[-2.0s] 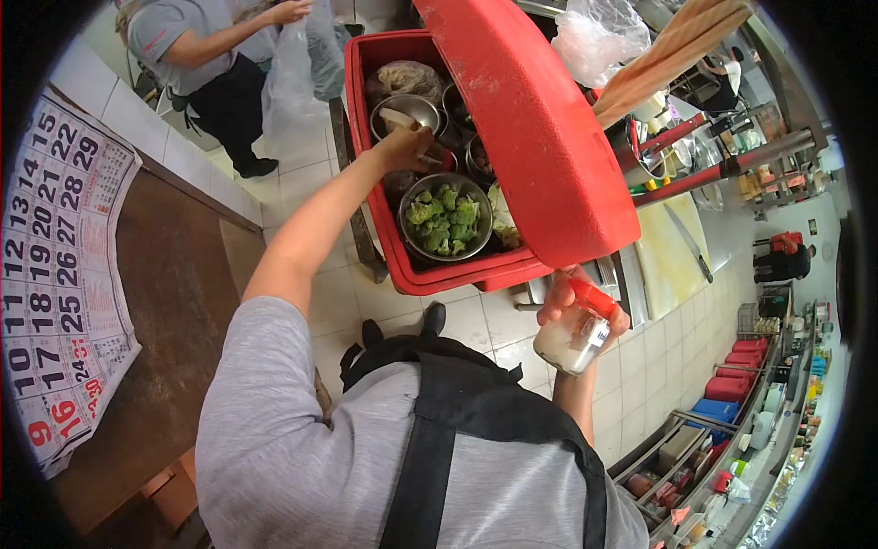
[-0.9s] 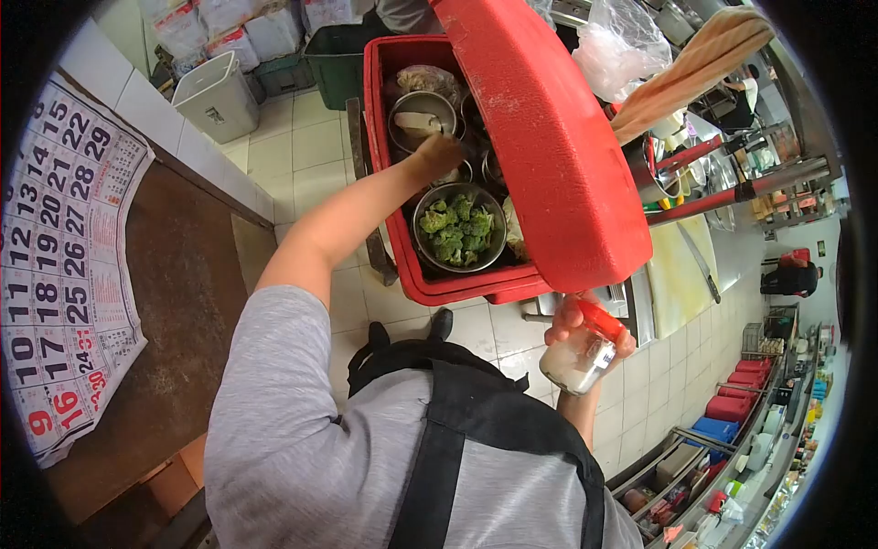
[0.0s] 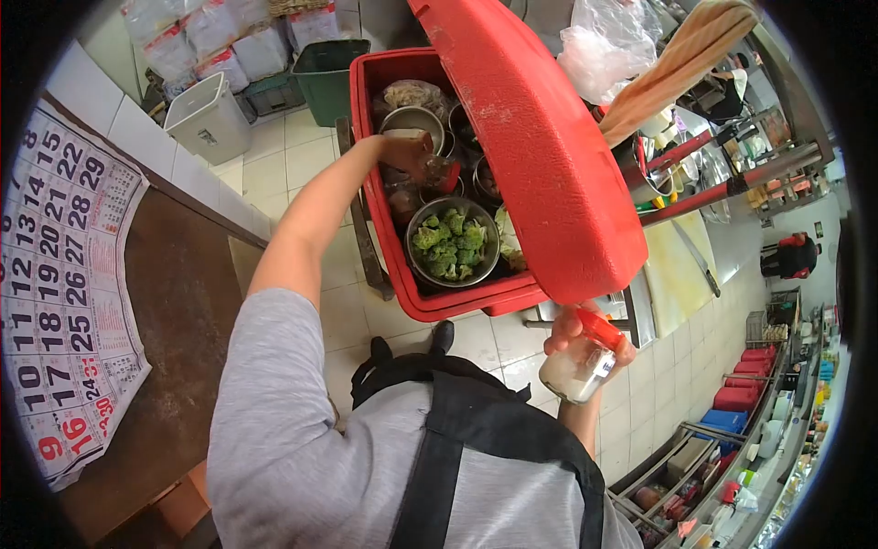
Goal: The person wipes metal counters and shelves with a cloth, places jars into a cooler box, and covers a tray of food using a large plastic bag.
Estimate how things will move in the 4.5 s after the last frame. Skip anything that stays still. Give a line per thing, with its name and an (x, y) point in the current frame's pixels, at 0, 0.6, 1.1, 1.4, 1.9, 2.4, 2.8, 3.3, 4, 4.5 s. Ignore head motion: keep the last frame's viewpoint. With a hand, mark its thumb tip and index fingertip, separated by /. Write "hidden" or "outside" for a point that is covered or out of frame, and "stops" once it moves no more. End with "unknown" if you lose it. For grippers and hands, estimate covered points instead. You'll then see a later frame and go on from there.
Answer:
small red-lidded jar with dark contents: (439, 174) (473, 186) (452, 190) (452, 190) (452, 190) hidden hidden hidden hidden hidden
red cooler lid: (540, 148) (540, 148) (540, 148) (565, 154) (594, 132) (559, 146) (508, 180) (676, 344) hidden hidden
left hand: (417, 183)/(433, 146) (454, 200)/(466, 172) (465, 158)/(456, 99) (518, 187)/(475, 65) (548, 165)/(504, 57) (485, 143)/(465, 97) (412, 213)/(363, 190) (669, 377)/(696, 355) (663, 398)/(665, 397) (675, 437)/(674, 437)
right hand: (635, 343)/(574, 289) (633, 346)/(580, 284) (636, 347)/(583, 285) (597, 349)/(574, 279) (477, 173)/(485, 159) (496, 244)/(494, 227) (536, 363)/(532, 355) (606, 449)/(611, 442) (546, 485)/(541, 486) (563, 466)/(557, 466)

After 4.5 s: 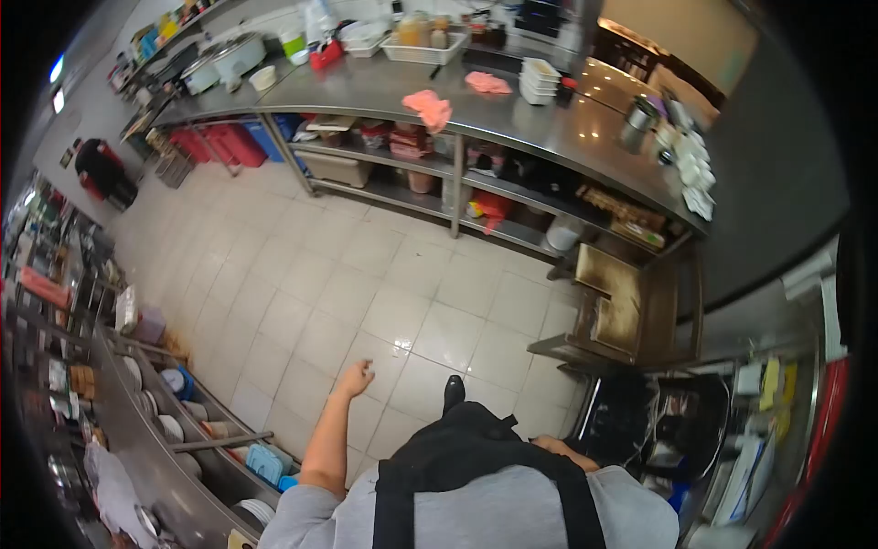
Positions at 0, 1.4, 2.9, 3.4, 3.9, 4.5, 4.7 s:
pink cloth: (428, 108) (414, 166) (391, 197) (330, 179) (263, 108) (286, 92) (286, 91)
left hand: (375, 374)/(370, 361) (360, 314)/(357, 316) (339, 257)/(321, 256) (320, 179)/(324, 184) (265, 101)/(261, 105) (291, 99)/(291, 89) (288, 98)/(289, 89)
right hand: (522, 448)/(527, 450) (405, 170)/(404, 168) (387, 204)/(385, 204) (325, 166)/(323, 168) (322, 140)/(324, 143) (345, 129)/(343, 130) (347, 130)/(343, 131)

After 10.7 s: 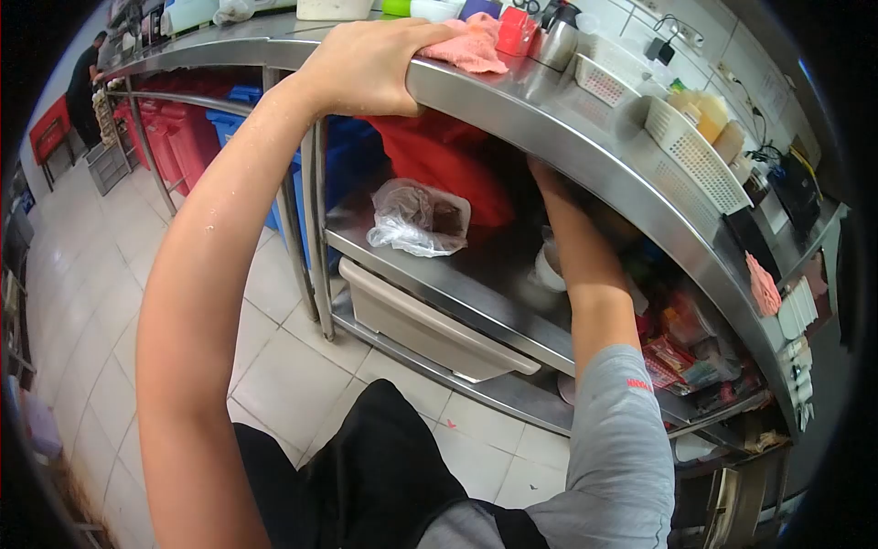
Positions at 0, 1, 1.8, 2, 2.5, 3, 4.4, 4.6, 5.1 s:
pink cloth: (466, 44) (466, 44) (466, 44) (466, 44) (466, 44) (466, 44) (469, 261) (310, 293) (415, 302)
small white tub with plastic wrap: (551, 264) (568, 258) stops
white food tray in a plastic bag: (420, 218) (420, 218) (422, 226) (449, 260) (751, 393) hidden (665, 138) stops
left hand: (417, 93)/(460, 32) (407, 95)/(453, 29) (407, 91)/(460, 24) (406, 91)/(460, 21) (409, 92)/(454, 28) (411, 92)/(448, 30) (352, 87)/(369, 30) (339, 77)/(366, 34) (337, 80)/(353, 45)
right hand: (527, 126)/(544, 114) (538, 255)/(551, 232) (458, 239)/(447, 244) (505, 286)/(487, 282) (797, 409)/(781, 410) (743, 168)/(730, 169) (459, 275)/(471, 276) (315, 315)/(318, 301) (428, 322)/(414, 304)

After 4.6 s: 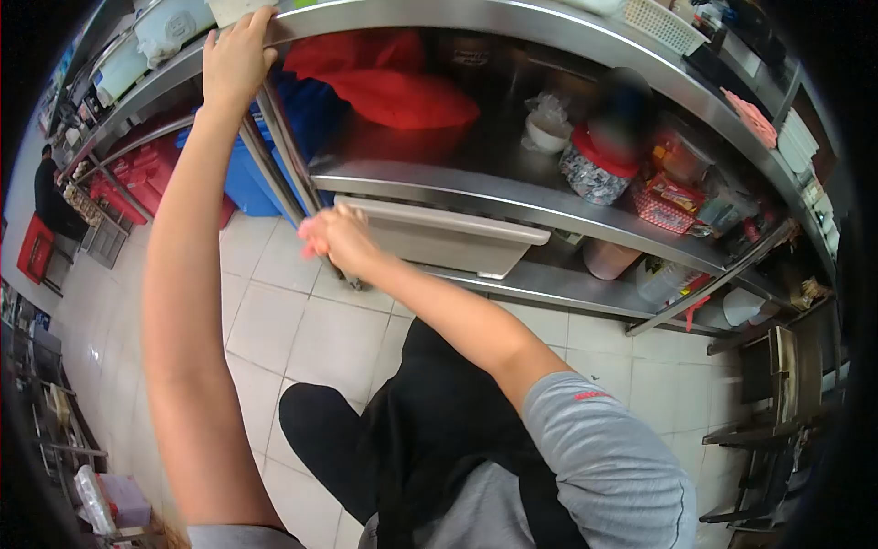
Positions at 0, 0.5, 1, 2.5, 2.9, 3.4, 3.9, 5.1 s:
pink cloth: (316, 236) (415, 215) (343, 306) (596, 282) (367, 285) (345, 110) (386, 197) hidden
red fabric bag: (384, 82) (384, 82) (384, 82) (384, 82) (384, 82) (390, 86) (360, 140) hidden
beige plastic bin: (442, 243) (430, 225) (446, 229) (446, 229) (446, 229) (446, 229) hidden hidden
left hand: (266, 47)/(273, 10) (264, 49)/(265, 20) (256, 44)/(260, 14) (248, 44)/(258, 10) (251, 51)/(257, 25) (263, 50)/(260, 15) (271, 84)/(254, 57) unknown
right hand: (321, 246)/(319, 232) (428, 222)/(411, 212) (354, 283)/(352, 282) (586, 272)/(583, 271) (378, 295)/(381, 271) (330, 90)/(362, 53) (367, 125)/(386, 141) unknown

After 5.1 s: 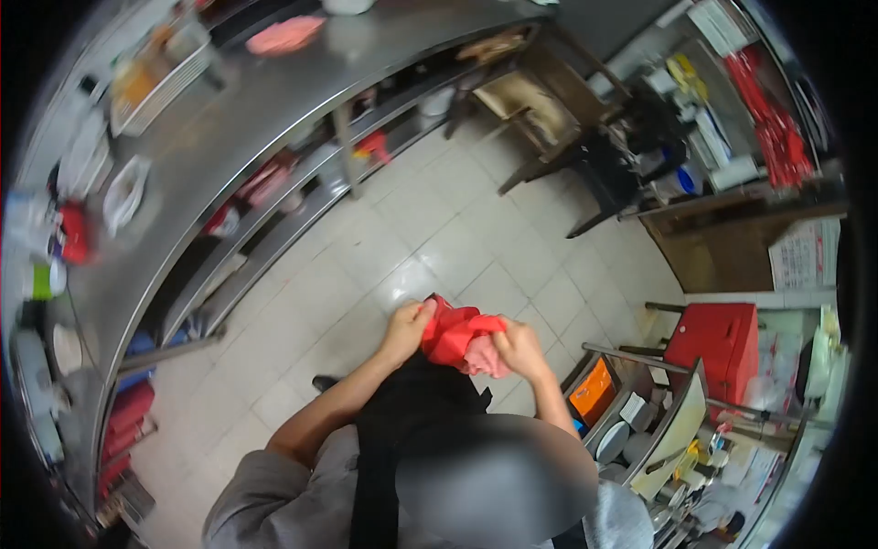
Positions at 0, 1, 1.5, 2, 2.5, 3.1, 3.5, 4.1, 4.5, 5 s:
pink cloth: (483, 355) (600, 93) (586, 84) (587, 88) (490, 141) (308, 204) (381, 176) (434, 175) (352, 100) (203, 116)
red fabric bag: (454, 334) (582, 110) (551, 93) stops
left hand: (429, 302)/(428, 318) (563, 120)/(564, 113) (528, 190)/(522, 193) (531, 232)/(526, 235) (510, 269)/(492, 278) (503, 229)/(486, 243) (506, 233)/(489, 247) (490, 256)/(473, 270) (425, 328)/(413, 336) (378, 315)/(370, 322)
right hand: (496, 332)/(491, 316) (619, 88)/(613, 88) (596, 72)/(592, 74) (585, 77)/(577, 78) (483, 140)/(483, 146) (325, 202)/(319, 202) (378, 180)/(374, 181) (432, 184)/(438, 185) (350, 94)/(343, 99) (197, 132)/(195, 120)

